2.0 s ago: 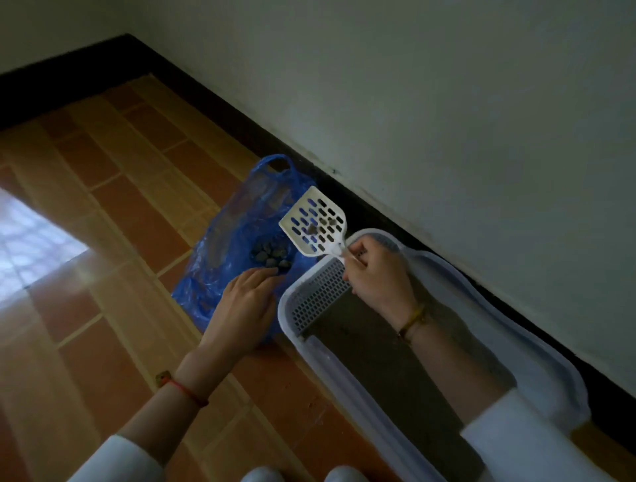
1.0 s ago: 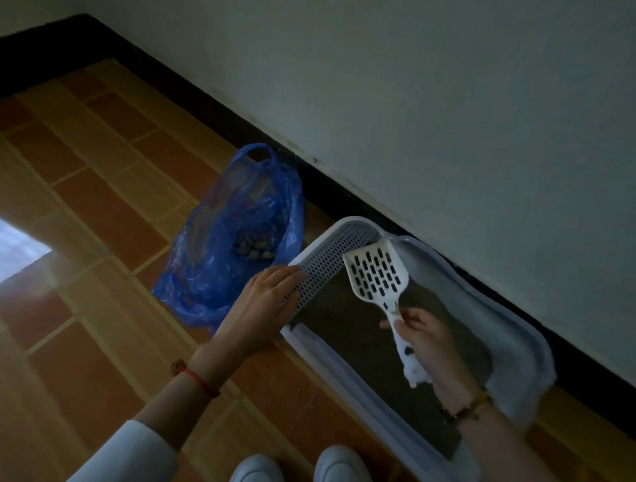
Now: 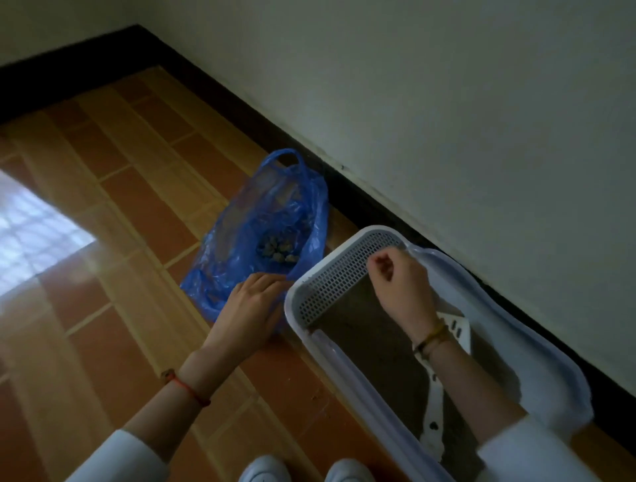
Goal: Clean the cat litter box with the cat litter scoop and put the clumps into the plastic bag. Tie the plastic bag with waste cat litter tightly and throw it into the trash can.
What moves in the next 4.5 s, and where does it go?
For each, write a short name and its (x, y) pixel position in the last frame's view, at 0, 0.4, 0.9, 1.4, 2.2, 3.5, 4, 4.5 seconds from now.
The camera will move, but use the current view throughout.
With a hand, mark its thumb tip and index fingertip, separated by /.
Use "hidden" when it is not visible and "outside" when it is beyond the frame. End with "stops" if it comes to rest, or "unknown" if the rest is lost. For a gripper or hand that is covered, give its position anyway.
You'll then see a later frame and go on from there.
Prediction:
blue plastic bag: (263, 237) (261, 243) (259, 242) (257, 250) (227, 215) (204, 225) (210, 230) (214, 231)
left hand: (286, 300)/(294, 284) (229, 315)/(228, 283) (208, 296)/(212, 286) (221, 304)/(224, 291) (194, 187)/(161, 173) (189, 95)/(203, 119) (183, 112)/(204, 132) (179, 146)/(190, 136)
right hand: (368, 262)/(368, 261) (295, 171)/(303, 157) (281, 166)/(288, 172) (273, 192)/(283, 198) (224, 88)/(225, 99) (203, 125)/(168, 73) (216, 123)/(212, 113) (220, 136)/(196, 109)

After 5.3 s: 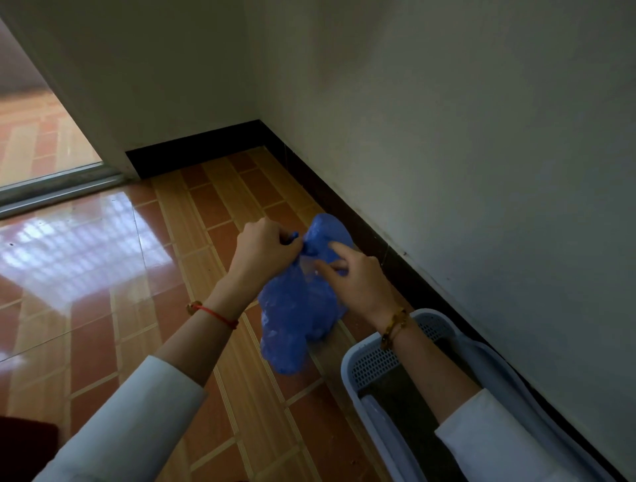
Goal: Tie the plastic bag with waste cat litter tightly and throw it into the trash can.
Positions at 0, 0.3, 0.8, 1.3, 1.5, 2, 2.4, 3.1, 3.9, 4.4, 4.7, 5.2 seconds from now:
blue plastic bag: (300, 296) (300, 302) (306, 301) (320, 312) (319, 320) (326, 315) (321, 324) (327, 302) (266, 107) hidden hidden hidden
left hand: (300, 233)/(290, 250) (306, 250)/(296, 266) (312, 238)/(311, 259) (229, 273)/(232, 278) (225, 288)/(226, 289) (292, 256)/(309, 248) (323, 261)/(320, 240) (306, 260)/(297, 263) outside unknown
right hand: (314, 259)/(321, 250) (316, 252)/(319, 245) (325, 258)/(333, 239) (407, 286)/(409, 271) (406, 301)/(407, 286) (372, 250)/(367, 261) (312, 280)/(311, 256) (346, 258)/(346, 252) outside unknown

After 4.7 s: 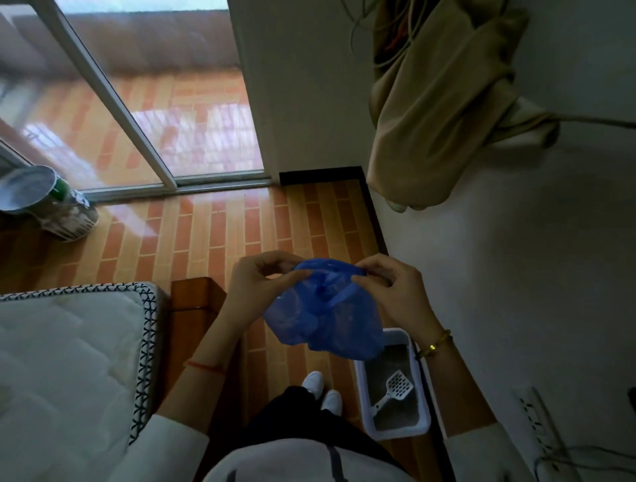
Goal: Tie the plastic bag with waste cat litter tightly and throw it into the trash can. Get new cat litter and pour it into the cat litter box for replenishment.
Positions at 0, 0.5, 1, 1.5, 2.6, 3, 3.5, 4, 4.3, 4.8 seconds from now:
blue plastic bag: (326, 310) (270, 243) (179, 161) (90, 152) (15, 177) (57, 205) stops
left hand: (308, 270)/(307, 265) (219, 169)/(217, 164) (90, 65)/(87, 66) outside outside outside outside outside outside outside
right hand: (354, 279)/(353, 272) (261, 168)/(259, 164) (135, 69)/(133, 65) (15, 43)/(13, 40) outside outside outside outside outside outside

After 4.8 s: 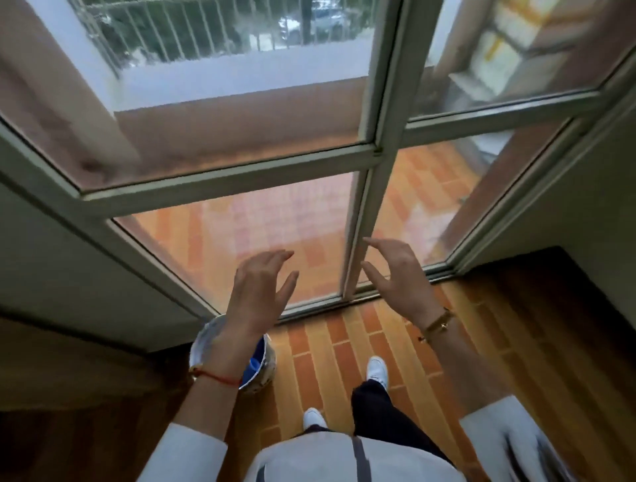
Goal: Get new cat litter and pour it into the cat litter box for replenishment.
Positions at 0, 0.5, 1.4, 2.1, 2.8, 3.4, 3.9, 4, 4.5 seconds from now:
left hand: (295, 272)/(290, 253) (534, 279)/(538, 260) outside outside unknown
right hand: (364, 262)/(365, 240) outside outside unknown

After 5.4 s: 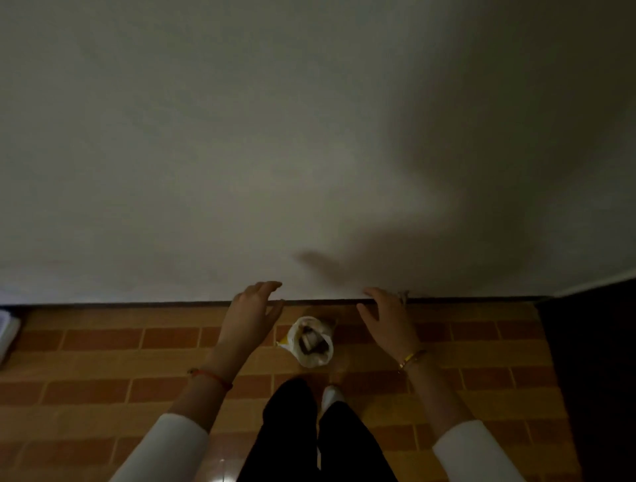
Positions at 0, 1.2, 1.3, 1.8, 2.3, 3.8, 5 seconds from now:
white and yellow cat litter bag: (309, 342) (309, 334) (309, 332) (293, 337) (201, 403) outside outside
patterned paper cup: (311, 340) (310, 333) (309, 333) (293, 338) (209, 405) outside outside
left hand: (283, 301)/(280, 283) (290, 333)/(289, 337) (289, 330)/(288, 336) (256, 340)/(252, 359) (108, 456)/outside outside outside
right hand: (360, 304)/(363, 290) (326, 325)/(326, 328) (328, 322)/(329, 328) (322, 316)/(330, 324) (228, 338)/(250, 353) outside outside

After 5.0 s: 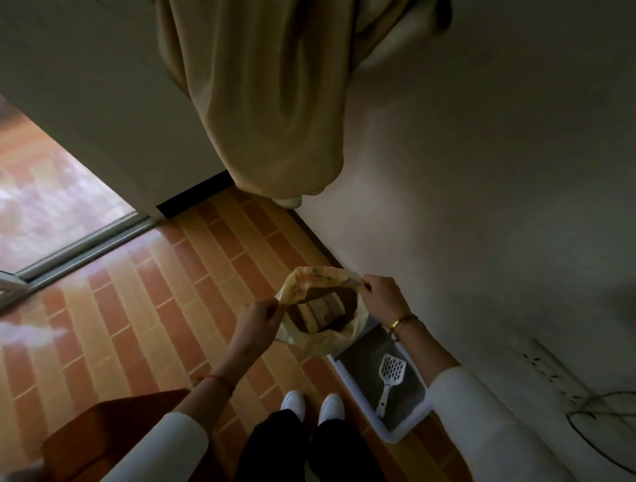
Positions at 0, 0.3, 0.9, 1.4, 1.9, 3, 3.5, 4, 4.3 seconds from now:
white and yellow cat litter bag: (321, 310) (318, 294) (318, 303) (320, 312) (321, 313) (330, 324) (330, 322) stops
patterned paper cup: (321, 312) (319, 295) (318, 304) (321, 309) (319, 306) (364, 342) (374, 347) (376, 340) (339, 322)
left hand: (282, 305)/(281, 320) (295, 295)/(293, 305) (304, 307)/(302, 316) (310, 318)/(307, 324) (311, 319)/(306, 326) (321, 328)/(320, 336) stops
right hand: (361, 284)/(363, 297) (345, 277)/(345, 285) (336, 286)/(337, 292) (319, 318)/(328, 299) (317, 310)/(327, 294) (360, 349)/(375, 335) (366, 357)/(385, 338) (369, 349)/(388, 333) (333, 333)/(351, 311)

